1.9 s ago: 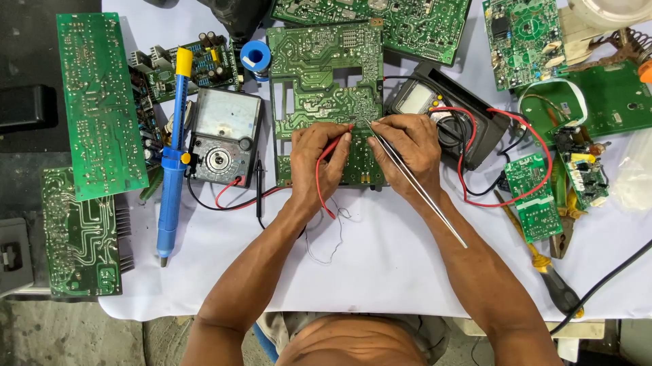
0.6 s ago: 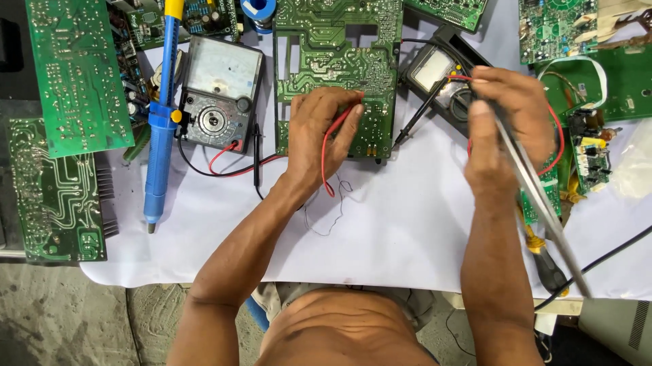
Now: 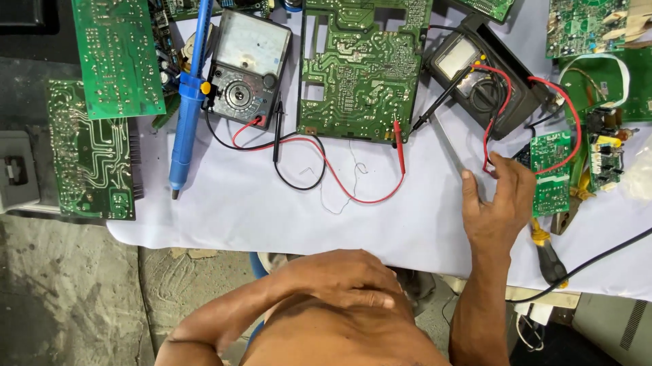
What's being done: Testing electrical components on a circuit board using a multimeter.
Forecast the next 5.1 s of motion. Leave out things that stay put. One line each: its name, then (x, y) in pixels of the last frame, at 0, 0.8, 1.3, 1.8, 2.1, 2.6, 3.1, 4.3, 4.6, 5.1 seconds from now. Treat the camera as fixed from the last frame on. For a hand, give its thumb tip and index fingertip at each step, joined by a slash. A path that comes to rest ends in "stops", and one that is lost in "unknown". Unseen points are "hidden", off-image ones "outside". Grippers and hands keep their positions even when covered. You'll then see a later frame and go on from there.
long metal tweezers: (454, 161) (434, 171) (434, 171) (434, 171) (434, 171) hidden hidden hidden hidden hidden
red multimeter probe: (399, 146) (382, 140) (259, 145) (332, 176) (400, 128) (427, 94) (412, 100) (415, 94) stops
black multimeter probe: (277, 133) (277, 133) (277, 133) (315, 205) (337, 135) (357, 95) (361, 95) stops
left hand: (390, 306)/(402, 298) (348, 286)/(359, 276) (274, 275)/(281, 274) (329, 192)/(334, 173) (348, 135)/(349, 122) (376, 89)/(375, 77) (379, 88)/(377, 77) (380, 83)/(376, 68) (382, 84)/(377, 67) (381, 80)/(376, 62)
right hand: (469, 171)/(495, 155) (382, 154)/(371, 153) (268, 153)/(263, 157) (324, 194)/(320, 185) (375, 139)/(384, 135) (419, 88)/(429, 77) (401, 89)/(405, 81) (401, 79)/(407, 69) stops

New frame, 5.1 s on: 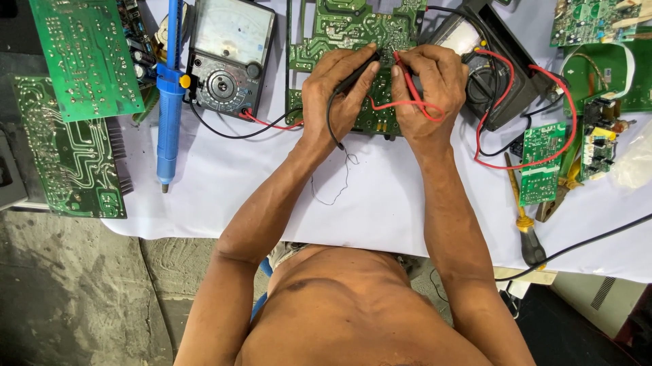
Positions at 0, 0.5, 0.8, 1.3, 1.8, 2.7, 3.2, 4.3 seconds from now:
red multimeter probe: (409, 80) (411, 80) (411, 85) (415, 88) (417, 92) stops
left hand: (377, 68)/(372, 46) (376, 70)/(374, 50) (377, 73)/(376, 54) (379, 81)/(380, 65) stops
right hand: (396, 64)/(402, 52) (401, 66)/(406, 55) (400, 70)/(402, 59) (403, 74)/(409, 66) stops

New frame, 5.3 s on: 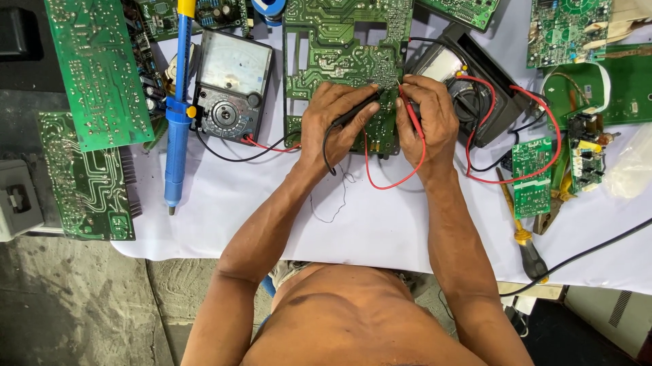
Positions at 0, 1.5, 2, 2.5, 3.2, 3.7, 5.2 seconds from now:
red multimeter probe: (411, 112) (410, 109) (411, 107) (410, 107) (405, 103) (403, 100) (397, 102)
left hand: (376, 103)/(377, 87) (375, 100)/(376, 83) (378, 98)/(376, 78) (376, 99)/(374, 80) (374, 96)/(371, 77) (375, 96)/(371, 76) (369, 94)/(366, 74)
right hand: (399, 96)/(402, 89) (395, 94)/(398, 86) (398, 93)/(402, 85) (398, 93)/(402, 85) (392, 90)/(397, 78) (393, 89)/(395, 75) (385, 91)/(390, 78)

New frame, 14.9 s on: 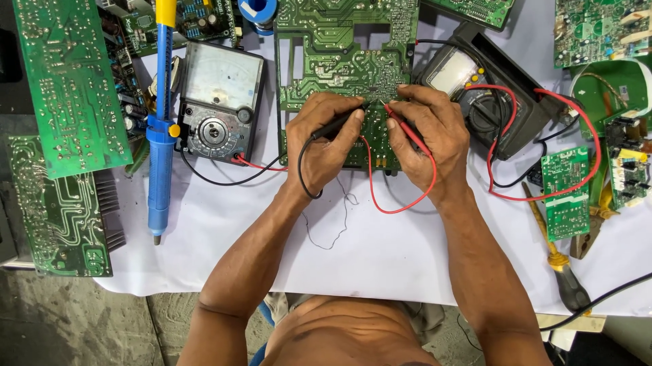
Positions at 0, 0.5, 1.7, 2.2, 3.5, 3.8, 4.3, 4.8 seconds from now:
black multimeter probe: (336, 122) (338, 123) (335, 124) (342, 123) (353, 122) (351, 121) (354, 123) (359, 122)
left hand: (359, 111)/(361, 100) (361, 112)/(361, 100) (356, 106)/(357, 99) (364, 112)/(364, 99) (376, 110)/(377, 96) (376, 108)/(378, 93) (379, 107)/(383, 94) (385, 109)/(390, 95)
right hand: (388, 117)/(390, 106) (386, 113)/(387, 101) (378, 113)/(379, 102) (392, 109)/(394, 99) (395, 114)/(398, 97) (395, 113)/(400, 98) (400, 108)/(403, 98) (406, 107)/(408, 96)

